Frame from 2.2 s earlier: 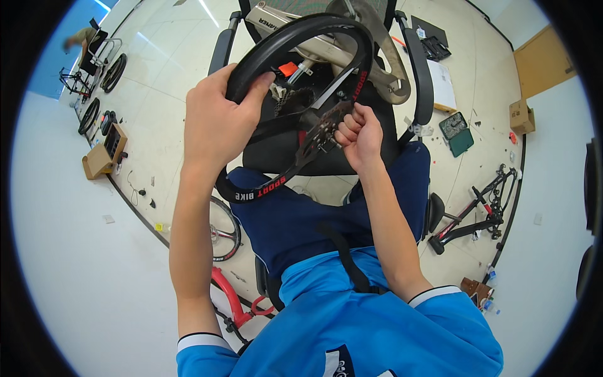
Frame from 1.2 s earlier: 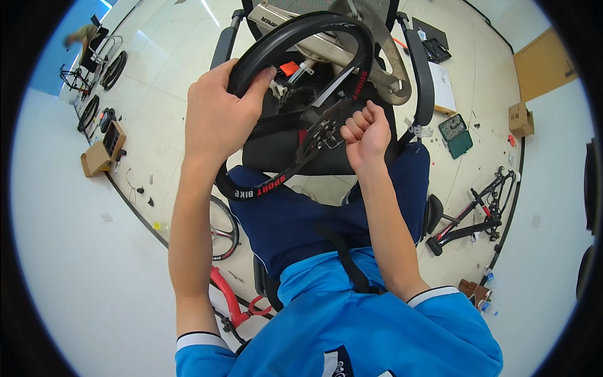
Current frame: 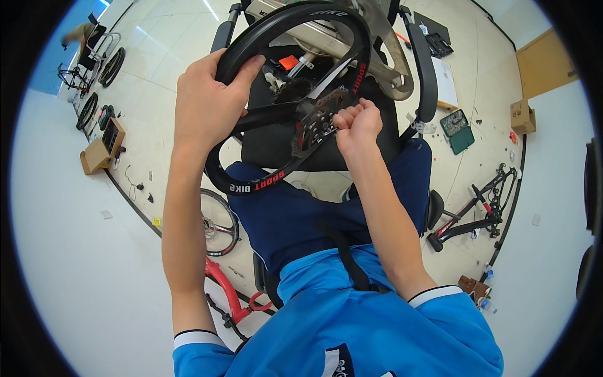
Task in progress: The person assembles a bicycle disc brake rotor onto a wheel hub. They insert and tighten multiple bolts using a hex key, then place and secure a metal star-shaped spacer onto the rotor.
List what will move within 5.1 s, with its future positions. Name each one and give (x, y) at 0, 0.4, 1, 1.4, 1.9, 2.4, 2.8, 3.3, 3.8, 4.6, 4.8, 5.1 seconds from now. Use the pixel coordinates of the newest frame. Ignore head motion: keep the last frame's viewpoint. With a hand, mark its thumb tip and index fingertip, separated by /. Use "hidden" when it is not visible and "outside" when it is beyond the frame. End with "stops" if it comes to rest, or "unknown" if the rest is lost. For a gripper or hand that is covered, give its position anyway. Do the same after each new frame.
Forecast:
black bike wheel with brake rotor: (290, 102) (292, 100) (267, 88) (293, 85) (323, 84) (322, 90) (318, 82) stops
black hex key: (328, 136) (345, 119) (368, 97) (381, 85) (396, 106) (374, 119) (353, 132) (322, 151) (325, 109) (327, 117) (323, 111) (320, 122)
left hand: (263, 58)/(247, 81) (264, 59)/(247, 82) (221, 43)/(211, 57) (250, 38)/(240, 42) (314, 17)/(296, 7) (310, 24)/(294, 18) (299, 109)/(298, 105) (305, 154)/(306, 147) (323, 126)/(325, 115) (323, 116)/(321, 104) stops
right hand: (362, 94)/(363, 110) (326, 89)/(329, 113) (384, 139)/(381, 152) (378, 91)/(386, 94) (395, 109)/(402, 118) (405, 126)/(396, 122) (367, 118)/(351, 120) (337, 154)/(334, 154) (327, 116)/(330, 106) (324, 111)/(326, 101) (324, 108)/(325, 96) (325, 110)/(323, 97)

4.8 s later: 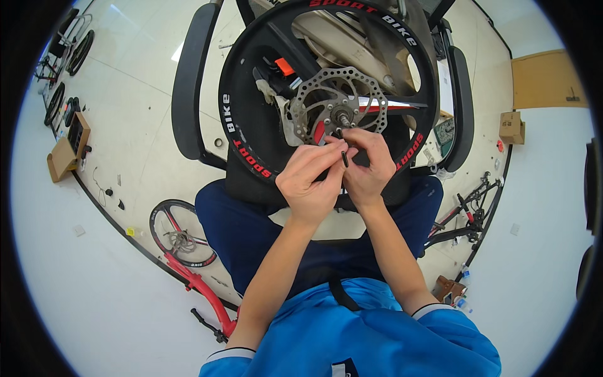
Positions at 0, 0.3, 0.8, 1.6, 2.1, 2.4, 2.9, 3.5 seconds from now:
black hex key: (344, 156) (338, 171) (346, 165) (352, 155) (362, 158) (354, 165) (347, 165) (343, 165)
left hand: (343, 156)/(341, 145) (343, 158)/(341, 152) (340, 157)/(351, 147) (343, 150)/(350, 140) (345, 151)/(355, 144) (344, 151)/(348, 142) (343, 154)/(351, 141) (340, 155)/(344, 150)

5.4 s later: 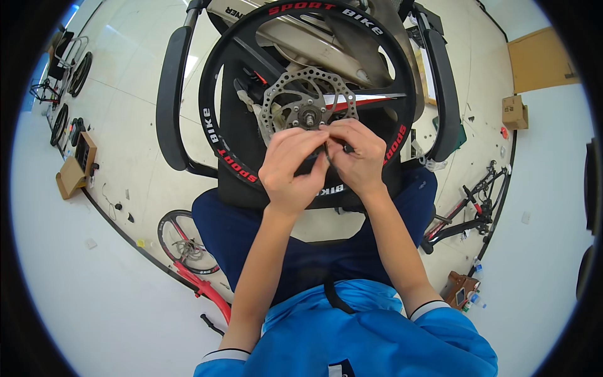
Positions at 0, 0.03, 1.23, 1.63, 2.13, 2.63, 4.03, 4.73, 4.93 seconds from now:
black hex key: (327, 153) (331, 157) hidden (337, 159) (330, 146) (332, 151) (321, 163) (261, 173) (256, 163)
small rotor bolt: hidden hidden hidden hidden (322, 124) (323, 125) hidden (346, 149) (345, 149)
left hand: (328, 144)/(323, 136) (330, 147)/(327, 137) (329, 140)/(326, 138) (345, 159)/(340, 156) (327, 150)/(326, 143) (326, 147)/(327, 133) (329, 146)/(333, 137) (271, 158)/(269, 149) (273, 147)/(270, 139)
right hand: (325, 139)/(325, 124) (326, 139)/(325, 125) (323, 134)/(322, 123) (327, 143)/(332, 130) (327, 136)/(329, 123) (332, 138)/(330, 125) (327, 133)/(332, 117) (352, 153)/(354, 152) (346, 153)/(348, 149)

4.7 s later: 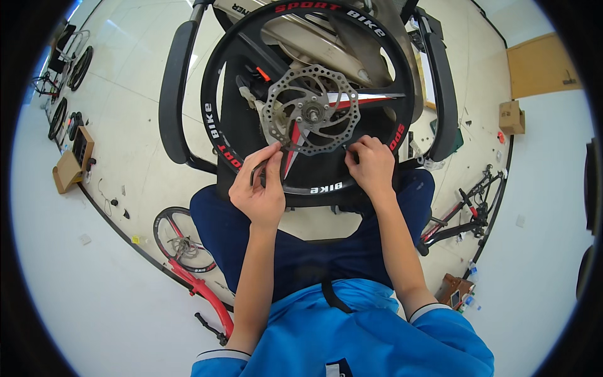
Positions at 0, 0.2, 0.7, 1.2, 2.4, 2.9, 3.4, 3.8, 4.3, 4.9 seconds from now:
black hex key: (263, 168) (258, 157) (276, 143) (293, 151) (310, 149) (305, 144) (301, 148) (281, 152) (297, 113) (305, 114)
small rotor bolt: hidden hidden (298, 120) (297, 120) (298, 121) (296, 122) (295, 122) (298, 149) (320, 149) (344, 149)
left hand: (273, 154)/(271, 145) (276, 142)/(273, 134) (289, 129)/(286, 121) (301, 135)/(289, 131) (305, 140)/(297, 136) (297, 141)/(298, 128) (293, 139)/(291, 129) (288, 151)/(279, 148) (311, 115)/(306, 107) (315, 116)/(308, 109)
right hand: (351, 153)/(353, 152) (346, 152)/(347, 148) (341, 161)/(344, 156) (301, 138)/(304, 123) (304, 136)/(306, 119) (304, 134)/(303, 120) (302, 131)/(304, 114) (307, 160)/(306, 150) (344, 154)/(343, 147) (351, 145)/(351, 138)

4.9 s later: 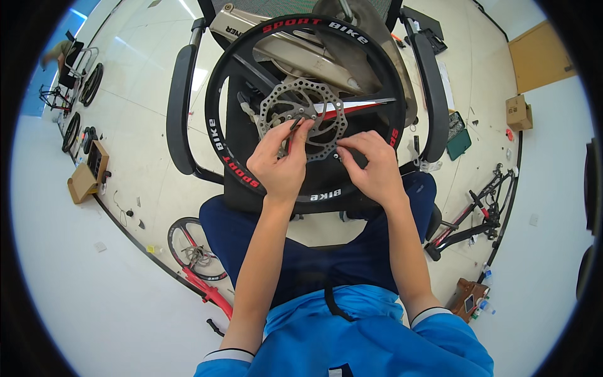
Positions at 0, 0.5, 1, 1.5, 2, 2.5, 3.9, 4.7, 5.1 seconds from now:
black hex key: (295, 125) (294, 127) (308, 136) (320, 124) hidden hidden (350, 131) (386, 188) (343, 111)
left hand: (305, 126)/(297, 120) (301, 124)/(297, 118) (312, 131)/(311, 122) (317, 129)/(315, 119) (318, 131)/(316, 119) (320, 126)/(321, 114) (317, 127)/(315, 115) (341, 164)/(337, 159) (325, 159)/(319, 153)
right hand: (343, 152)/(343, 145) (336, 155)/(336, 148) (318, 137)/(320, 121) (315, 131)/(320, 115) (318, 134)/(314, 119) (319, 134)/(315, 119) (330, 131)/(323, 115) (368, 183)/(368, 173) (327, 111)/(328, 102)

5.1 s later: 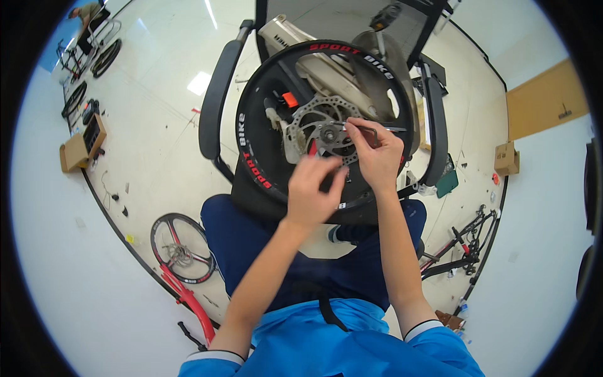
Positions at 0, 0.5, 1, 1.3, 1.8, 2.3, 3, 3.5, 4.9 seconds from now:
black hex key: (364, 130) (331, 137) (336, 118) (344, 127) (338, 124) (337, 120) (335, 116) (336, 124) (385, 210)
left hand: (342, 169)/(339, 162) (325, 132)/(337, 114) (329, 126)/(327, 117) (331, 126)/(336, 100) (339, 124)/(338, 113) (333, 126)/(337, 115) (331, 126)/(333, 118) (330, 127)/(335, 116) (348, 183)/(342, 179)
right hand: (350, 128)/(352, 121) (333, 132)/(332, 122) (328, 124)/(329, 116) (333, 129)/(326, 111) (342, 122)/(349, 116) (337, 126)/(336, 106) (335, 124)/(336, 111) (339, 127)/(335, 116) (388, 203)/(386, 204)

